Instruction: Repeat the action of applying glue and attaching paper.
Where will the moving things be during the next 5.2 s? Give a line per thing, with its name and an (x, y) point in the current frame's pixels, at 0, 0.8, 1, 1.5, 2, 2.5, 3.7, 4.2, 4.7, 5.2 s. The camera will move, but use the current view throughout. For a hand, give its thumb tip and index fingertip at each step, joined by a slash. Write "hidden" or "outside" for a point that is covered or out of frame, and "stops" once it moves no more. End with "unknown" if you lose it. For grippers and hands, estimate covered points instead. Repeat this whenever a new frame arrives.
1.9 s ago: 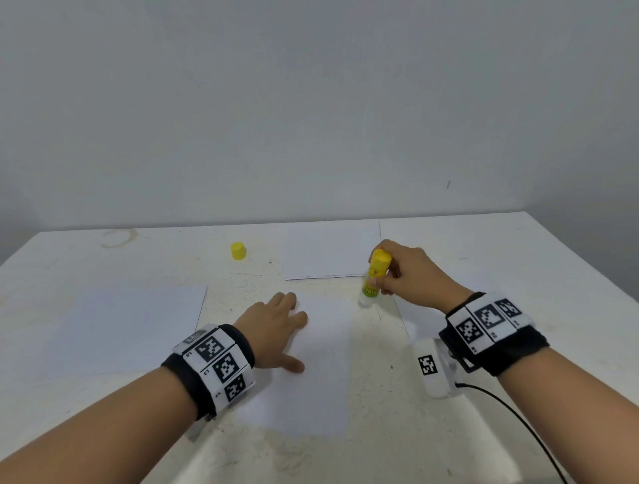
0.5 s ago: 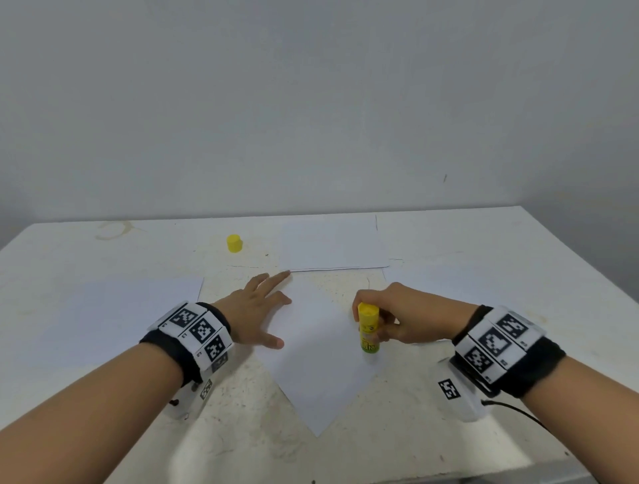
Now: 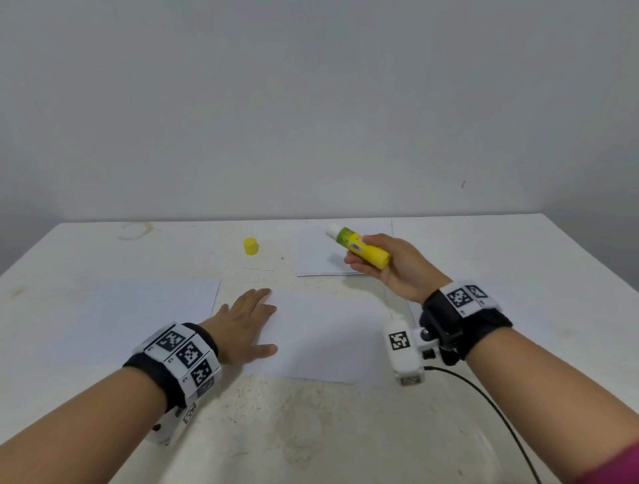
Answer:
yellow glue stick: (360, 247) (253, 251) stops
white paper sheet: (489, 297) (489, 297) (489, 297) (489, 297) (489, 297) (485, 310) (349, 318) stops
left hand: (278, 347)/(273, 304) (273, 351)/(268, 300) (272, 352)/(267, 300) (279, 360)/(266, 298) (285, 364)/(276, 298) (284, 365)/(276, 298) (297, 360)/(282, 298) stops
right hand: (363, 238)/(359, 245) (253, 262)/(258, 240) (244, 268)/(261, 235) (404, 322)/(428, 269) (426, 329)/(450, 282) (435, 317)/(448, 280) (288, 311)/(304, 300) (294, 315)/(313, 300) (285, 318)/(316, 295) (286, 321)/(311, 293)

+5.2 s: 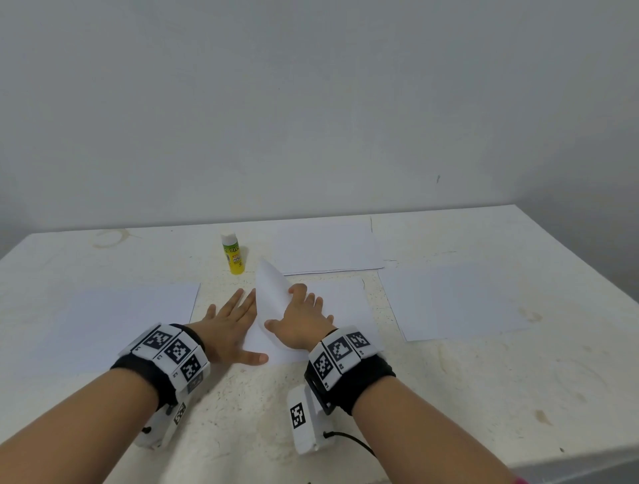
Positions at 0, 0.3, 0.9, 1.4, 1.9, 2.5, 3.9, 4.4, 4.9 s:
left hand: (276, 355)/(259, 296) (276, 352)/(256, 294) (261, 367)/(240, 298) (253, 346)/(236, 295) (250, 344)/(239, 295) (250, 351)/(242, 304) (235, 330)/(239, 308) (263, 349)/(254, 294) (261, 368)/(254, 292)
right hand: (266, 321)/(292, 292) (265, 323)/(285, 303) (260, 332)/(284, 304) (269, 345)/(285, 304) (266, 350)/(285, 303) (265, 333)/(281, 301) (274, 331)/(291, 300) (281, 335)/(289, 296) (257, 364)/(289, 300)

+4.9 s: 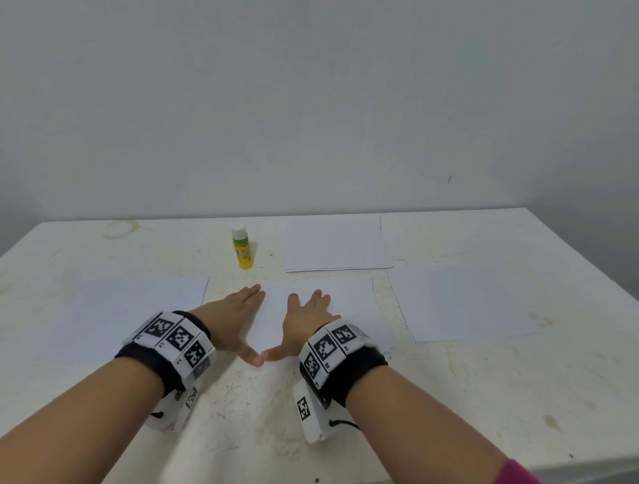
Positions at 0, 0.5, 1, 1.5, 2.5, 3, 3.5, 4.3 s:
left hand: (270, 363)/(262, 287) (278, 360)/(254, 277) (264, 355)/(253, 280) (271, 359)/(255, 283) (281, 359)/(253, 280) (246, 328)/(247, 280) (277, 350)/(263, 287) (258, 313)/(256, 285)
right hand: (264, 360)/(297, 296) (284, 327)/(298, 299) (310, 322)/(299, 301) (307, 322)/(299, 300) (281, 306)/(299, 301) (301, 323)/(300, 301) (303, 324)/(299, 297) (270, 360)/(295, 298)

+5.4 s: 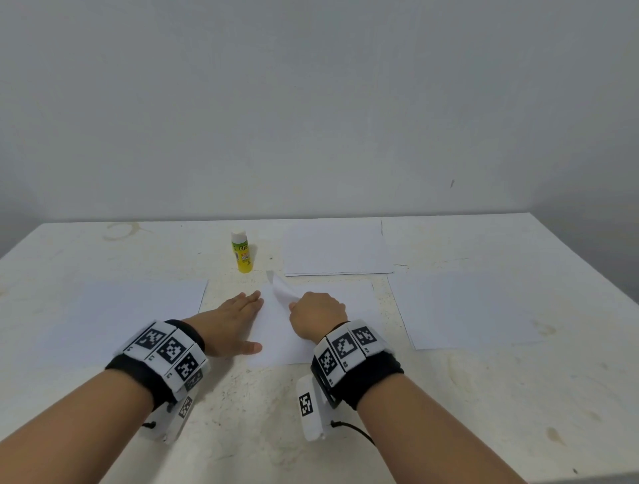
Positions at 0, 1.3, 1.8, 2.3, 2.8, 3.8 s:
left hand: (265, 343)/(260, 295) (263, 345)/(259, 297) (265, 344)/(260, 295) (264, 360)/(259, 292) (267, 328)/(261, 293) (273, 352)/(261, 292)
right hand: (299, 308)/(305, 311) (298, 313)/(307, 307) (291, 308)/(306, 306) (278, 308)/(297, 314) (299, 330)/(301, 307) (339, 342)/(349, 281)

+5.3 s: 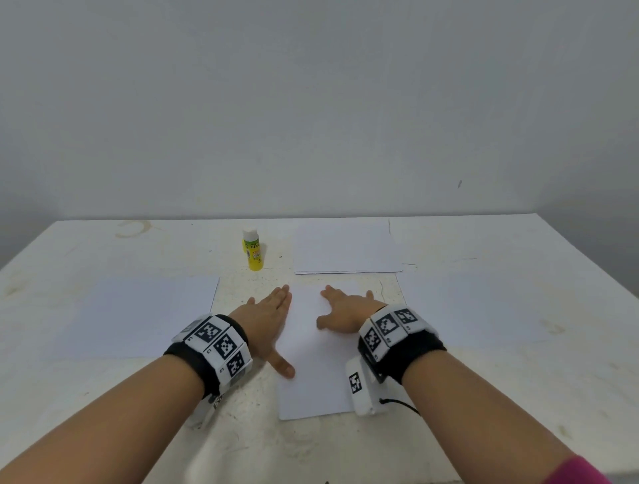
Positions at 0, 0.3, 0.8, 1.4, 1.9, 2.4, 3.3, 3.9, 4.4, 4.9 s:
white paper sheet: (323, 346) (326, 347) (320, 334) (322, 327) (318, 339) (321, 344) (323, 342) (318, 325) (322, 323) (324, 319)
left hand: (293, 377)/(289, 290) (297, 357)/(287, 293) (281, 362)/(278, 289) (283, 367)/(268, 293) (289, 317)/(275, 305) (302, 346)/(294, 293) (275, 327)/(263, 312) (279, 356)/(262, 289) (278, 369)/(259, 287) unknown
right hand: (319, 321)/(324, 288) (330, 328)/(345, 291) (298, 329)/(302, 310) (345, 320)/(349, 285) (354, 314)/(357, 302) (296, 340)/(305, 294) (324, 324)/(320, 308) (358, 351)/(365, 282) (353, 340)/(360, 266) (363, 329)/(354, 314)

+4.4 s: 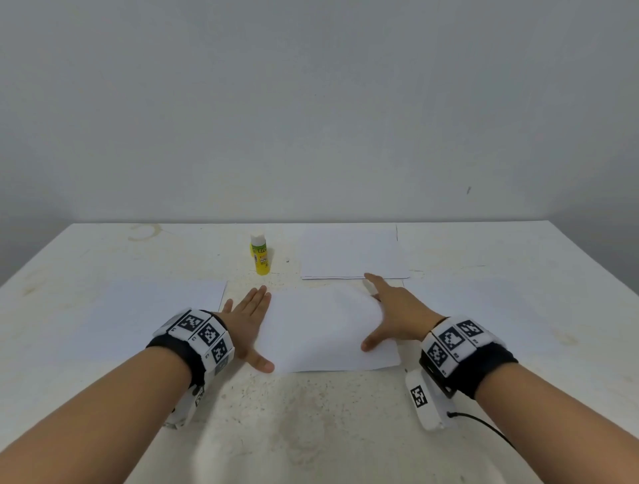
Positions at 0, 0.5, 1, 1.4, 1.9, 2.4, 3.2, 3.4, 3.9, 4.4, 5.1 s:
white paper sheet: (327, 328) (329, 324) (353, 241) (349, 246) (350, 252) stops
white paper sheet: (148, 318) (148, 318) (148, 318) (148, 318) (148, 318) (148, 318) (148, 318) (147, 320) (163, 301) (296, 323) (296, 323)
right hand: (359, 347)/(367, 272) (368, 336)/(359, 321) (388, 247)/(376, 234) (387, 250)/(372, 242) (376, 264)/(375, 253) (392, 289)/(411, 265) (400, 375)/(421, 292) (400, 375)/(421, 292) (400, 376)/(420, 292) (400, 371)/(419, 289) (329, 254)/(337, 254)

